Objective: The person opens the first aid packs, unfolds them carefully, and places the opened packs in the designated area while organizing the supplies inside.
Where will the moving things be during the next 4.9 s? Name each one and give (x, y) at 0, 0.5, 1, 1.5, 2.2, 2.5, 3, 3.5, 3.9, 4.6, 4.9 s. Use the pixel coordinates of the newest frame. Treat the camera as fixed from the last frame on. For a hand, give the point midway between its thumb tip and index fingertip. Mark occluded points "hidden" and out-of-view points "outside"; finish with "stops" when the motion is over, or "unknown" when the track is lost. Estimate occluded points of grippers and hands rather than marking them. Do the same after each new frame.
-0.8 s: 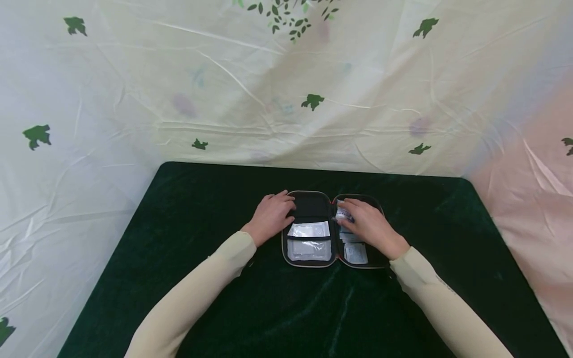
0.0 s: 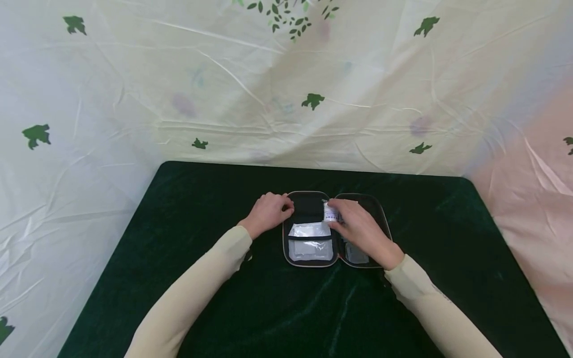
small white wrapped bandage roll: (330, 213) (309, 222) (302, 225) (299, 224) (298, 222) (298, 220) (299, 216) (300, 216) (301, 216) (301, 211) (301, 210)
left hand: (294, 209) (294, 209) (294, 209) (294, 210) (294, 210) (294, 210) (294, 212) (303, 218) (305, 217) stops
right hand: (330, 214) (309, 224) (301, 227) (298, 230) (299, 227) (300, 225) (304, 214) (314, 216) (317, 215) stops

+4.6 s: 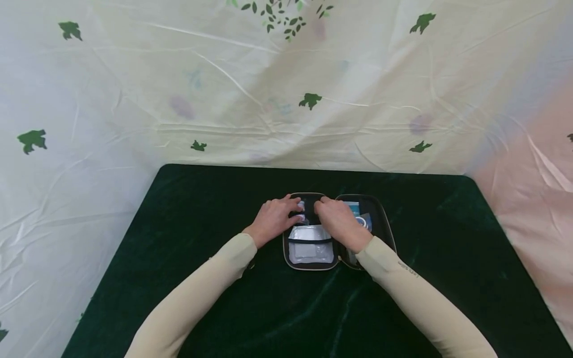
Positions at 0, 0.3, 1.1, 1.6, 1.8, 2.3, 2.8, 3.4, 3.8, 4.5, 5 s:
tape roll in clear wrapper: (360, 223) (360, 223) (360, 223) (360, 223) (359, 222) (359, 222) (360, 222) (349, 220) (337, 221) (324, 226) (319, 225)
right hand: (318, 214) (318, 214) (345, 205) (358, 215) (359, 218) (359, 225) (358, 225) (348, 224) (336, 226) (323, 228) (318, 227)

